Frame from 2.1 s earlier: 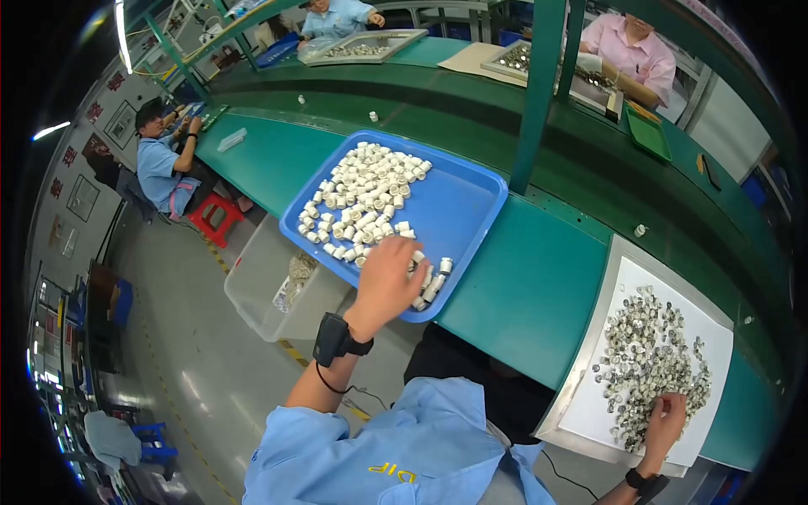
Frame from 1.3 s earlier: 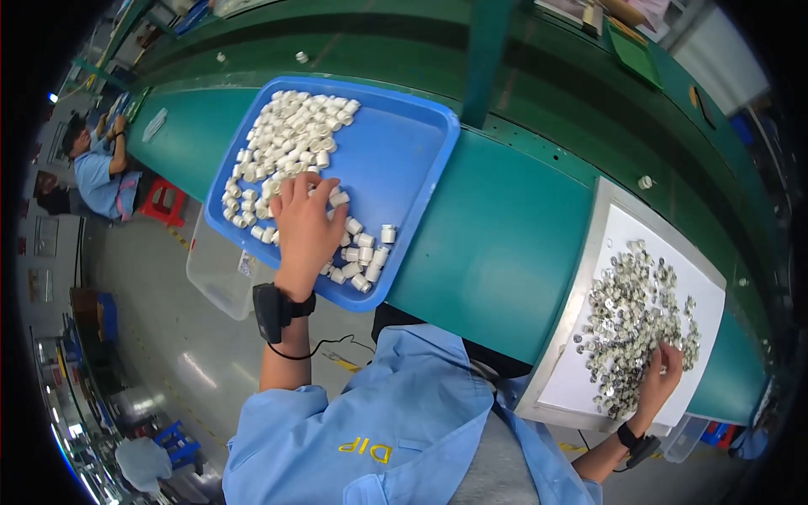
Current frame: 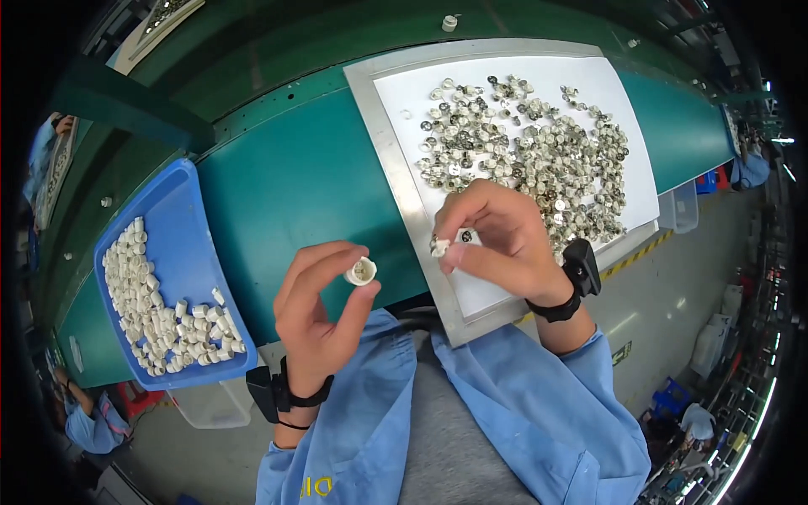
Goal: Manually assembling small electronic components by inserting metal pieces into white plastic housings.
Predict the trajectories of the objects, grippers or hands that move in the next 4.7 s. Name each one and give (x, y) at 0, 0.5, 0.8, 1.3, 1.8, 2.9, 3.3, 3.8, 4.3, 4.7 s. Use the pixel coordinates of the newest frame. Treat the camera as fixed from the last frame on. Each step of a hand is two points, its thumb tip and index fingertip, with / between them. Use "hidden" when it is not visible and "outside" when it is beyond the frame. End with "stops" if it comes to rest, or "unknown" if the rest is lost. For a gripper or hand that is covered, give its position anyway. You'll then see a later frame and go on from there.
white plastic housing: (361, 270) (425, 304) (427, 310) (408, 301) (426, 299) (406, 307) (429, 310) (431, 297) (532, 290) (546, 294)
small metal electronic insert: (439, 247) (428, 260) (436, 270) (427, 269) (432, 248) (422, 280) (439, 278) (474, 264) (597, 260) (612, 270)
left hand: (371, 283)/(356, 253) (434, 318)/(432, 278) (438, 330)/(436, 287) (418, 328)/(419, 281) (430, 323)/(424, 276) (412, 333)/(416, 289) (430, 333)/(434, 286) (431, 315)/(432, 281) (538, 304)/(523, 250) (552, 316)/(543, 255)
right hand: (449, 251)/(446, 236) (447, 266)/(435, 254) (458, 267)/(451, 250) (459, 286)/(447, 268) (448, 260)/(441, 253) (431, 287)/(412, 265) (445, 285)/(427, 264) (484, 270)/(463, 254) (603, 272)/(596, 265) (614, 289)/(609, 279)

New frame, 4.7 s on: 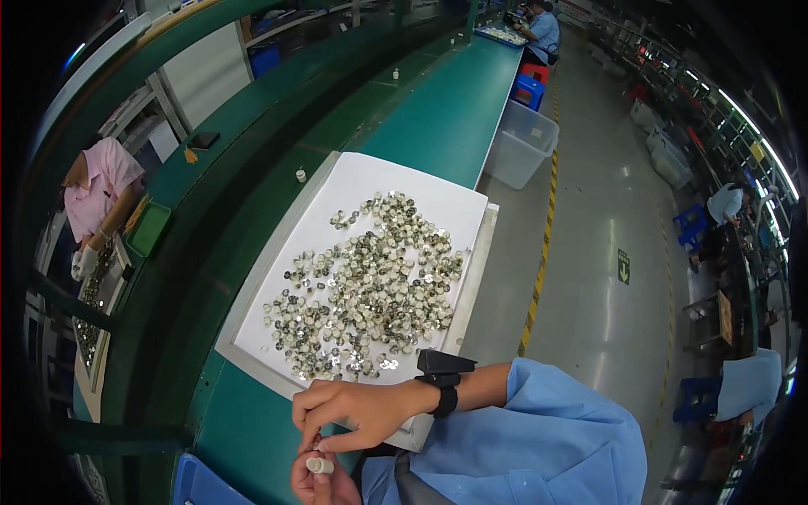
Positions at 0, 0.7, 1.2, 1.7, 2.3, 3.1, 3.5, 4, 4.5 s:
white plastic housing: (319, 466) (315, 489) outside (240, 415) hidden hidden hidden hidden hidden
small metal electronic insert: (316, 446) (311, 478) (329, 496) (250, 313) (106, 44) hidden hidden hidden hidden
left hand: (318, 478)/(314, 446) (316, 498)/(312, 473) outside/(303, 497) (244, 424)/(251, 396) unknown
right hand: (329, 450)/(318, 450) (325, 479)/(314, 478) (336, 491)/(324, 488) (257, 311)/(253, 299) (110, 32)/(112, 41) unknown

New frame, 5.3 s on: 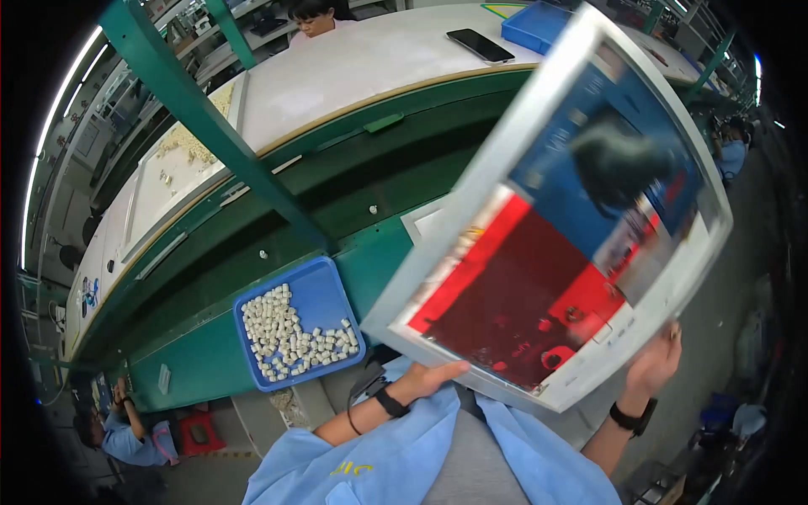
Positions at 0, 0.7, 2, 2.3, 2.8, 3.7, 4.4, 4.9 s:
small metal electronic insert: (642, 165) (629, 240) (507, 134) (506, 131) (518, 133) (553, 134) (527, 128) (494, 136)
metal-framed tray with red and blue printed sheet: (555, 230) (536, 211) (462, 133) (468, 135) (468, 128) (510, 140) (464, 139) (435, 157)
small green plastic tray: (384, 122) (384, 122) (384, 122) (384, 122) (384, 122) (393, 127) (398, 137) (413, 173)
left hand: (462, 371)/(467, 351) (515, 213)/(513, 212) (467, 132)/(466, 134) (471, 131)/(471, 133) (485, 131)/(482, 131) (392, 127)/(391, 134) (405, 159)/(408, 163) (417, 198)/(420, 202)
right hand: (677, 334)/(672, 327) (632, 244)/(627, 236) (508, 137)/(504, 135) (508, 132)/(504, 131) (519, 135)/(515, 132) (555, 135)/(550, 132) (532, 131)/(525, 129) (499, 139)/(491, 138)

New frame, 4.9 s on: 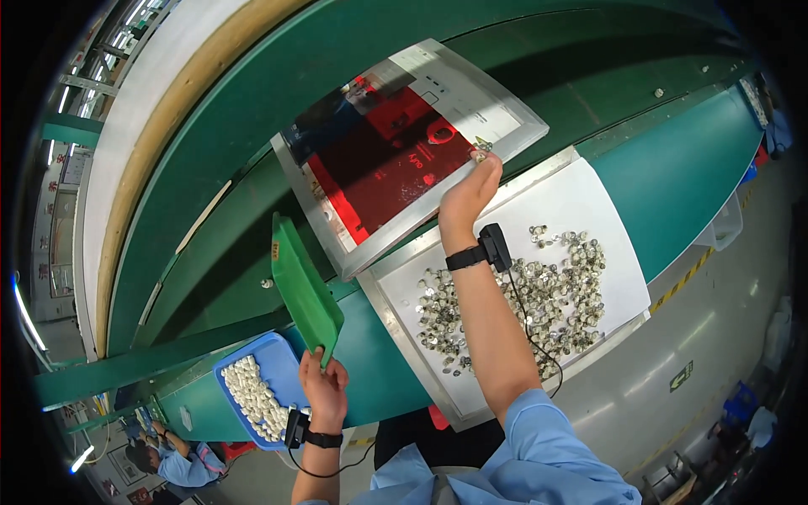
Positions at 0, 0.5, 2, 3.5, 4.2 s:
white plastic housing: hidden hidden hidden (388, 491) (365, 447)
small metal electronic insert: (481, 151) (449, 147) (638, 440) (434, 488) (408, 437)
metal-framed tray with red and blue printed sheet: (398, 151) (393, 155) (319, 107) stops
small green plastic tray: (304, 288) (288, 304) hidden hidden hidden
left hand: (318, 348)/(324, 354) (303, 362)/(308, 373) unknown
right hand: (494, 161)/(475, 155) (456, 154)/(446, 147) (640, 448)/(635, 442) (437, 492)/(433, 486) (411, 443)/(408, 436)

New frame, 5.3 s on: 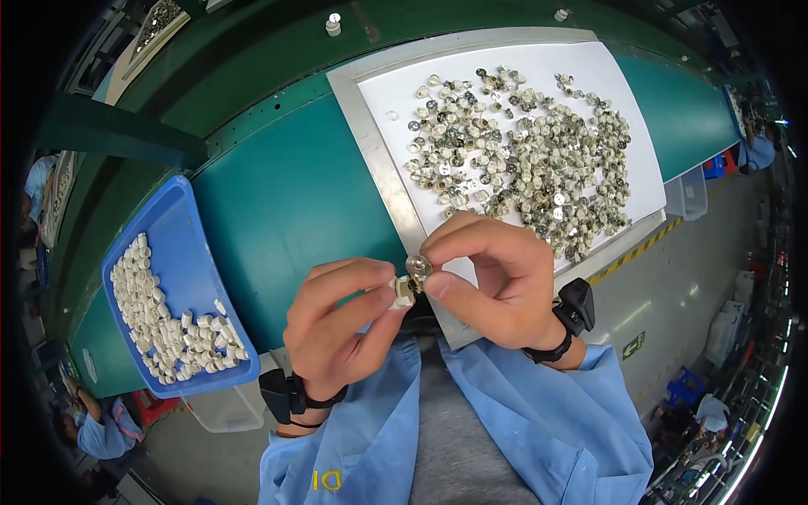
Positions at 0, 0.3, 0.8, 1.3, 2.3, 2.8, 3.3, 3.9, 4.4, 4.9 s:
white plastic housing: (400, 293) (405, 296) (379, 264) (381, 283) (387, 331) (368, 315) (384, 323) (371, 328) (360, 331) (384, 349)
small metal electronic insert: (418, 269) (419, 282) (473, 228) (497, 198) (416, 315) (405, 300) (402, 317) (410, 311) (391, 333) (394, 338)
left hand: (401, 297)/(388, 289) (415, 301)/(403, 288) (402, 273)/(394, 245) (447, 226)/(422, 190) (415, 320)/(404, 309) (399, 311)/(402, 300) (382, 302)/(412, 308) (386, 306)/(416, 307) (367, 336)/(395, 328) (379, 330)/(418, 309)
right hand: (433, 288)/(427, 269) (438, 293)/(434, 274) (479, 246)/(478, 221) (502, 211)/(500, 187) (429, 310)/(425, 301) (425, 314)/(424, 303) (414, 323)/(384, 298) (410, 321)/(403, 307) (409, 349)/(391, 322) (415, 338)/(387, 326)

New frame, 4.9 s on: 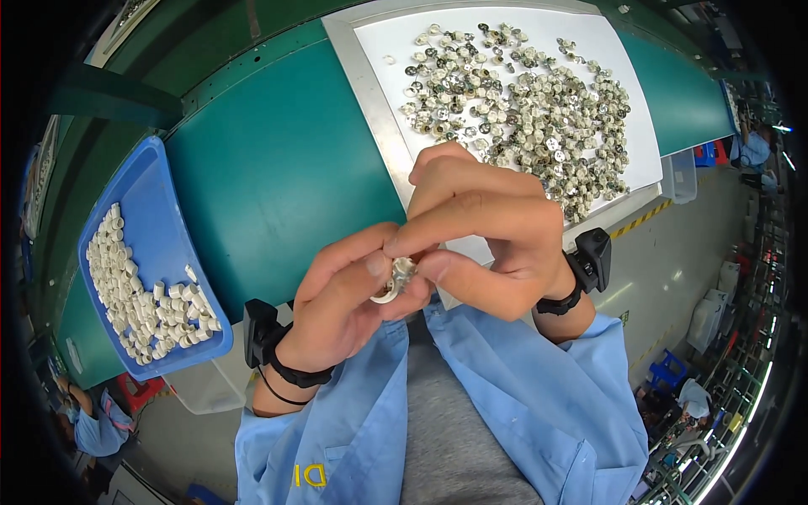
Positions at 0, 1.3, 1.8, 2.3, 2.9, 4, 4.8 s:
white plastic housing: (385, 290) (381, 263) (346, 256) (348, 276) (368, 295) (345, 332) (443, 354)
small metal electronic insert: (403, 269) (441, 238) (395, 249) (360, 273) (380, 292) (333, 301) (439, 330)
left hand: (380, 261)/(429, 238) (376, 269)/(413, 245) (364, 279)/(356, 248) (369, 293)/(325, 280) (384, 302)/(346, 305) (324, 348)/(305, 300) (437, 364)/(461, 339)
right hand: (430, 270)/(394, 248) (452, 249)/(441, 224) (400, 262)/(400, 230) (369, 291)/(370, 251) (391, 295)/(378, 276) (351, 352)/(344, 291) (408, 387)/(401, 314)

